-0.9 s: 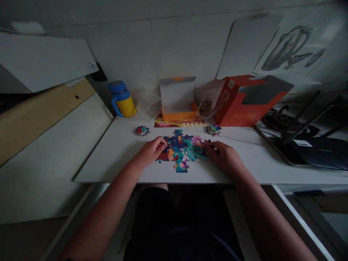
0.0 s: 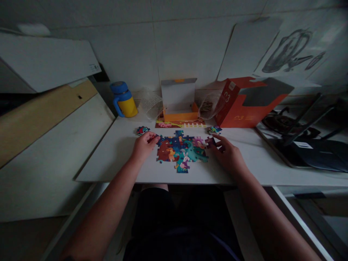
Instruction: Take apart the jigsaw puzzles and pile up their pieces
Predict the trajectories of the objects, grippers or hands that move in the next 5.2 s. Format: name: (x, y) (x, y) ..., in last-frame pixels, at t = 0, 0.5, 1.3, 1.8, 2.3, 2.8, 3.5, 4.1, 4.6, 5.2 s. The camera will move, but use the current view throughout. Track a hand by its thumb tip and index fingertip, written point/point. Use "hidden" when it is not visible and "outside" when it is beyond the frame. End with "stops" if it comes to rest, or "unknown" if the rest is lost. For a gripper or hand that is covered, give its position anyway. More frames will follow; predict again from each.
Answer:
stack of red and dark puzzle pieces: (152, 139) (159, 135) (160, 137) (157, 134) (154, 131) (153, 132) (159, 151) (164, 154) hidden hidden
stack of pink and purple puzzle pieces: (211, 142) (202, 135) (200, 138) (202, 134) (204, 132) (207, 132) (205, 153) (203, 156) hidden hidden
left hand: (160, 138)/(157, 138) (166, 137)/(166, 135) (166, 143)/(161, 137) (164, 141)/(161, 135) (162, 135)/(159, 132) (161, 137)/(158, 134) (163, 156)/(164, 149) (162, 164)/(169, 153) (161, 154)/(168, 153) (160, 147)/(161, 147)
right hand: (211, 145)/(211, 137) (197, 135)/(199, 135) (194, 143)/(201, 136) (200, 138)/(201, 134) (202, 135)/(203, 132) (206, 135)/(207, 132) (204, 157)/(204, 151) (206, 162)/(202, 161) (205, 160)/(199, 156) (201, 153)/(197, 148)

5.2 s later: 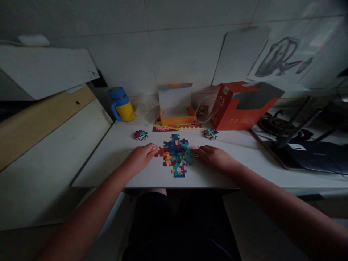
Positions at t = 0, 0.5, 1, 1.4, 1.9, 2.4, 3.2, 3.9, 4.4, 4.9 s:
stack of red and dark puzzle pieces: hidden (141, 153) (138, 155) (139, 155) (139, 155) (138, 153) (138, 154) (137, 153) (135, 153) (137, 146)
stack of pink and purple puzzle pieces: hidden (216, 151) (218, 150) (219, 151) (219, 152) (219, 151) (221, 153) (223, 152) (225, 152) (222, 145)
left hand: (156, 151)/(157, 151) (143, 156)/(145, 148) (142, 157)/(141, 147) (142, 157)/(141, 148) (142, 157)/(141, 148) (142, 157)/(140, 148) (142, 158)/(140, 151) (140, 156)/(139, 151) (136, 157)/(139, 152) (143, 149)/(144, 147)
right hand: (198, 156)/(194, 152) (214, 155)/(213, 145) (215, 155)/(218, 145) (215, 155)/(218, 149) (215, 155)/(218, 149) (215, 155)/(220, 145) (214, 157)/(220, 150) (217, 154)/(220, 151) (225, 157)/(222, 150) (219, 147)/(218, 143)

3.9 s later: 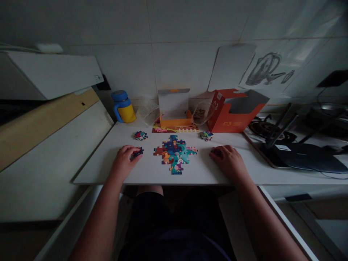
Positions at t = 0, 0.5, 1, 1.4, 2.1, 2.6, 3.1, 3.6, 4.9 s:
stack of red and dark puzzle pieces: (137, 152) (135, 152) (138, 146) stops
stack of pink and purple puzzle pieces: (217, 152) (220, 152) (217, 145) stops
left hand: (141, 155)/(139, 150) (137, 156)/(139, 151) (144, 147)/(144, 146) (157, 155)/(157, 150) (162, 152)/(162, 149) (171, 147)/(171, 139) (171, 148)/(171, 139) (172, 148)/(171, 138) (172, 149)/(171, 145)
right hand: (212, 154)/(215, 151) (220, 157)/(217, 151) (214, 147)/(213, 144) (191, 153)/(189, 150) (191, 157)/(190, 150) (175, 144)/(176, 136) (174, 143)/(177, 137) (175, 141)/(176, 137) (177, 168)/(175, 164)

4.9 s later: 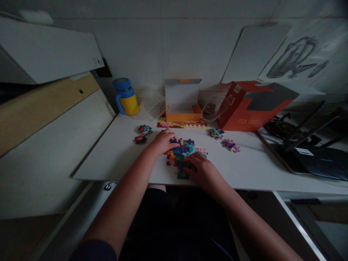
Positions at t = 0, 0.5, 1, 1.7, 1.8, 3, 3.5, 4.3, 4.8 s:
stack of teal puzzle pieces: (173, 139) (173, 139) (173, 140) (171, 138) (171, 138) hidden hidden (158, 145) (162, 141)
left hand: (178, 146)/(177, 142) (178, 146)/(177, 142) (178, 146)/(177, 142) (175, 141)/(175, 140) (175, 141)/(175, 140) (189, 156)/(192, 153) (175, 136)/(177, 136) (164, 154)/(160, 147) (168, 143)/(164, 140)
right hand: (185, 168)/(183, 163) (182, 180)/(183, 172) (186, 163)/(184, 162) (201, 157)/(199, 149) (201, 157)/(199, 149) (201, 142)/(197, 139) (197, 153)/(193, 151) (193, 155)/(191, 152) (191, 151)/(189, 151)

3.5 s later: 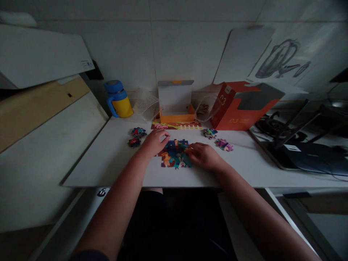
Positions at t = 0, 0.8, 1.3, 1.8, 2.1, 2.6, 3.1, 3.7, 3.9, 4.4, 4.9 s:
stack of teal puzzle pieces: hidden (153, 148) (156, 143) (180, 146) (179, 146) (165, 132) (133, 141) stops
left hand: (169, 137)/(171, 138) (159, 156)/(155, 149) (162, 145)/(159, 142) (184, 144)/(183, 142) (183, 142)/(182, 142) (167, 135)/(162, 131) (131, 140)/(130, 138) (161, 144)/(158, 137) (169, 155)/(166, 143) (171, 146)/(166, 141) (171, 142)/(168, 139)
right hand: (191, 154)/(188, 152) (188, 155)/(186, 153) (186, 152)/(184, 152) (191, 144)/(185, 140) (184, 154)/(178, 146) (197, 141)/(195, 142) (198, 140)/(197, 143) (184, 150)/(187, 140) (182, 151)/(186, 141) (184, 145)/(188, 142) (187, 142)/(187, 141)

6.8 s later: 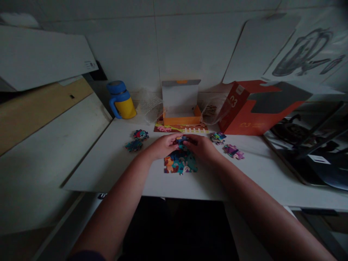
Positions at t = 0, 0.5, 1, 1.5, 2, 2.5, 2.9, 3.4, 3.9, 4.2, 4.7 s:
stack of dark blue puzzle pieces: (183, 141) (187, 139) (183, 153) (183, 140) (186, 142) (182, 172) (184, 144) (183, 144) (183, 142) (183, 141) (189, 138)
colorful animal jigsaw puzzle: (180, 162) (180, 162) (180, 162) (180, 162) (180, 162) (178, 149) (178, 151) (176, 151) (178, 150) (182, 151) (184, 150)
left hand: (179, 148)/(186, 135) (179, 152)/(177, 143) (176, 150)/(176, 143) (178, 140)/(177, 136) (176, 139)/(178, 137) (172, 138)/(172, 140) (173, 151)/(170, 143) (171, 147)/(170, 139) (176, 139)/(176, 137) (179, 138)/(181, 136) (178, 159)/(175, 147)
right hand: (183, 143)/(181, 138) (187, 141)/(190, 145) (182, 157)/(185, 157) (184, 143)/(188, 146) (188, 144)/(190, 147) (184, 174)/(182, 174) (185, 145)/(187, 149) (185, 146)/(189, 150) (183, 145)/(186, 144) (184, 144)/(184, 143) (188, 139)/(188, 140)

